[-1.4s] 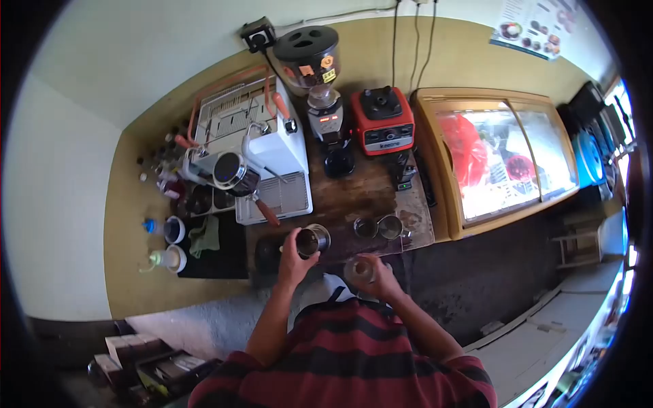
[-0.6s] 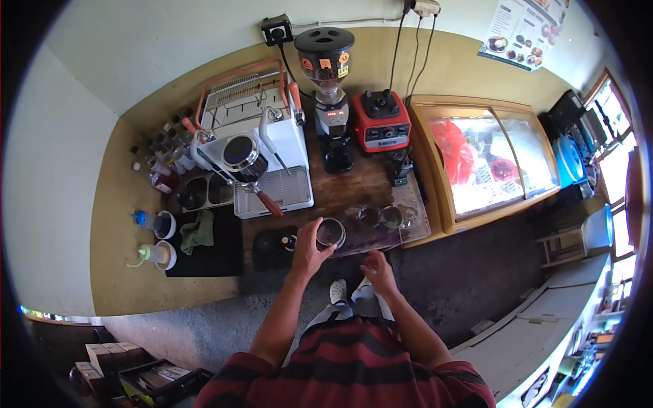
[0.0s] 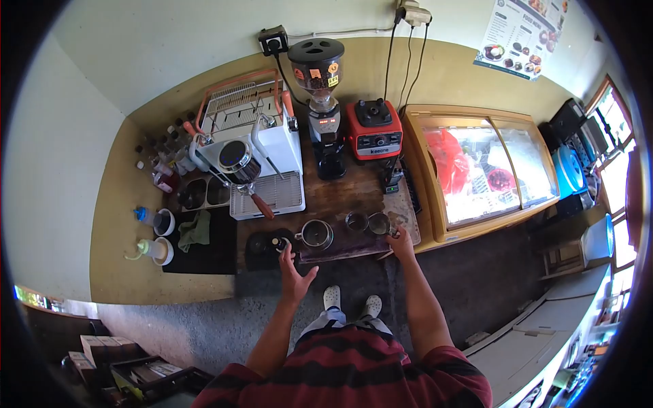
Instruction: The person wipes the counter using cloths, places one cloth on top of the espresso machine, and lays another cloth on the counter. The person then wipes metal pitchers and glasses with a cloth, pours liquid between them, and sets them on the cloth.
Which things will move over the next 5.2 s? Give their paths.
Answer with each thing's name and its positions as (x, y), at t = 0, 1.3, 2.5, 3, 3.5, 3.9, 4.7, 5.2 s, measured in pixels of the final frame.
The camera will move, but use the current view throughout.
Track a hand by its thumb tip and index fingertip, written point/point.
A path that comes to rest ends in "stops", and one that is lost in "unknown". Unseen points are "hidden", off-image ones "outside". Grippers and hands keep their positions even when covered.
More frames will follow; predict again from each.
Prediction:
small steel cup with handle: (316, 235) (224, 260) (199, 242) stops
brownish translucent cup: hidden (325, 238) (211, 237) stops
clear drinking glass: (356, 221) (356, 221) (356, 221) (356, 221) (345, 220) (295, 254) (168, 258) (172, 249)
metal pitcher: (379, 223) (379, 223) (379, 223) (379, 223) (377, 225) (364, 245) (194, 215) (212, 213)
left hand: (317, 269)/(289, 244) (230, 268)/(210, 250) (203, 275)/(191, 270) (325, 245)/(318, 212) (358, 240)/(357, 212) (300, 268)/(288, 242) (167, 265)/(158, 248) (170, 254)/(163, 238)
right hand: (385, 237)/(393, 227) (312, 249)/(327, 227) (211, 250)/(216, 228) (374, 235)/(387, 214) (375, 237)/(384, 211) (363, 258)/(369, 227) (189, 228)/(190, 201) (208, 222)/(208, 199)

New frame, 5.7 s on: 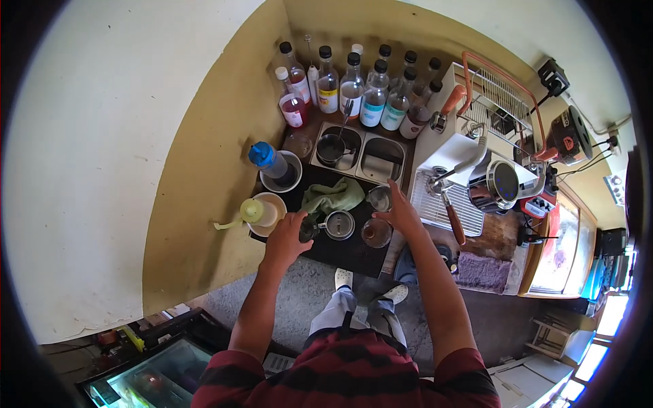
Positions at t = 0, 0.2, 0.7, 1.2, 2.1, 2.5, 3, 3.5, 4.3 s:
purple cloth: (483, 272) (483, 272) (483, 272) (477, 271) (503, 242) (494, 239) (488, 262) (483, 307) (446, 354)
left hand: (311, 242)/(304, 214) (314, 243)/(307, 213) (323, 242)/(306, 209) (477, 312)/(486, 306) (488, 256)/(491, 250) (487, 250)/(493, 236) (482, 282)/(484, 273) (470, 319)/(474, 304) (462, 370)/(474, 364)
right hand: (376, 216)/(392, 180) (381, 213)/(397, 181) (425, 286)/(420, 288) (505, 277)/(508, 264) (520, 261)/(523, 256) (505, 256)/(510, 242) (491, 283)/(490, 276) (503, 317)/(502, 312) (451, 363)/(462, 348)

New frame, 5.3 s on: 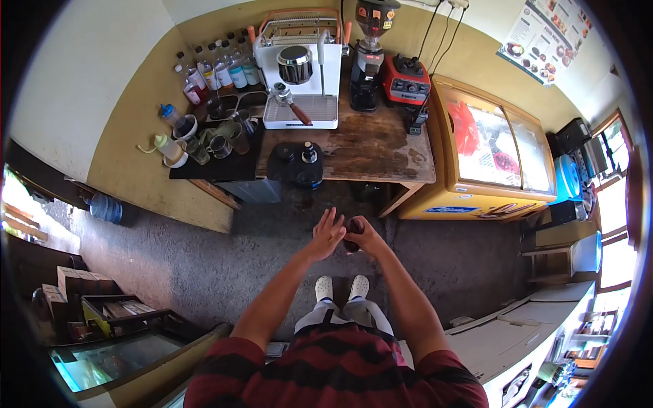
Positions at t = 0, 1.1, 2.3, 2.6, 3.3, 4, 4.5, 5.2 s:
purple cloth: (353, 235) (356, 204) (353, 201) (349, 203) (346, 187) (358, 177) (419, 180) (451, 194)
left hand: (338, 230)/(341, 215) (350, 207)/(347, 208) (346, 204)/(343, 201) (345, 205)/(341, 206) (342, 197)/(342, 183) (352, 175)/(356, 165) (411, 168)/(414, 161) (439, 174)/(438, 165)
right hand: (343, 236)/(348, 221) (358, 205)/(358, 206) (352, 208)/(355, 208) (350, 205)/(352, 203) (346, 202)/(353, 181) (379, 168)/(382, 161) (432, 162)/(432, 149) (462, 169)/(462, 164)

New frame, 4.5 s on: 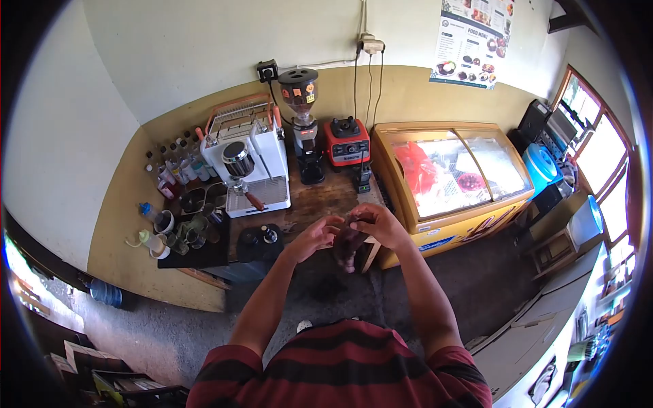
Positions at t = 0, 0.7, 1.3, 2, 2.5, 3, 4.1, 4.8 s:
purple cloth: (347, 245) (380, 249) (342, 236) (303, 249) (308, 197) (321, 194) (325, 238) (329, 214)
left hand: (337, 237)/(342, 228) (363, 235)/(362, 226) (332, 213)/(329, 210) (272, 241)/(277, 238) (277, 208)/(273, 206) (323, 200)/(311, 190) (336, 249)/(323, 234) (335, 219)/(328, 204)
right hand: (353, 227)/(352, 214) (383, 224)/(383, 219) (351, 246)/(348, 234) (322, 263)/(319, 256) (330, 185)/(332, 176) (331, 210)/(330, 197) (347, 250)/(341, 240) (341, 232)/(343, 217)

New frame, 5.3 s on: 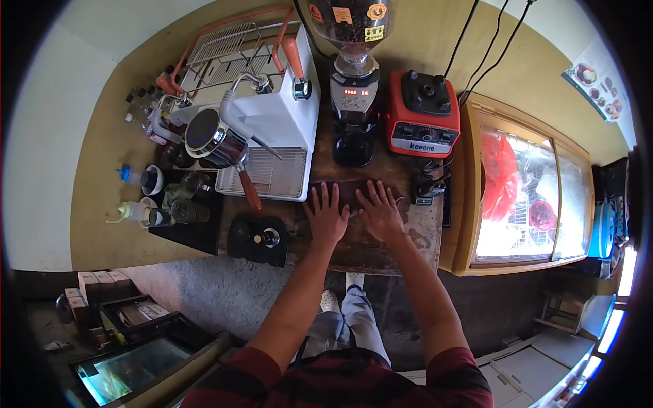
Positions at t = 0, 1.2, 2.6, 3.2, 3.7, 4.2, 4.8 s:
purple cloth: (353, 198) (337, 228) (373, 212) (385, 246) (371, 258) (346, 249) (346, 249)
green cloth: (177, 194) (177, 194) (177, 194) (177, 194) (177, 194) (177, 194) (142, 187)
left hand: (346, 207)/(334, 184) (264, 298)/(269, 286) (264, 307)/(264, 304) (277, 318)/(276, 313) (260, 320)/(259, 316) (163, 239)/(160, 232) (129, 183)/(131, 184)
right hand: (363, 211)/(361, 191) (328, 242)/(327, 218) (357, 222)/(361, 203) (371, 256)/(375, 237) (359, 267)/(357, 249) (360, 249)/(369, 235) (252, 319)/(262, 305)

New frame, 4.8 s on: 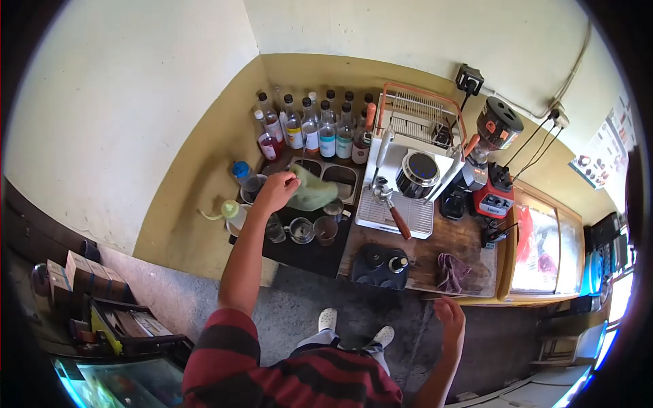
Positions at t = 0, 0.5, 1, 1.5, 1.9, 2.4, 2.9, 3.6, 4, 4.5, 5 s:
green cloth: (310, 191) (354, 279) (409, 296) (436, 313) (456, 317) (519, 313) (491, 334) (421, 370) (423, 371) (392, 372) (390, 370)
left hand: (298, 181)/(293, 182) (343, 304)/(348, 291) (383, 304)/(399, 303) (426, 306)/(430, 308) (445, 305)/(449, 295) (448, 307)/(469, 290) (471, 345)/(476, 322) (439, 354)/(437, 348) outside (386, 369)/(403, 338) (408, 352)/(436, 363)
right hand: (446, 305)/(441, 298) (375, 274)/(359, 265) (427, 291)/(419, 276) (448, 315)/(435, 316) (483, 325)/(481, 319) (526, 320)/(514, 307) (508, 320)/(497, 314) (427, 394)/(429, 383) (437, 361)/(425, 342) (379, 372)/(398, 340) (488, 390)/(443, 378)

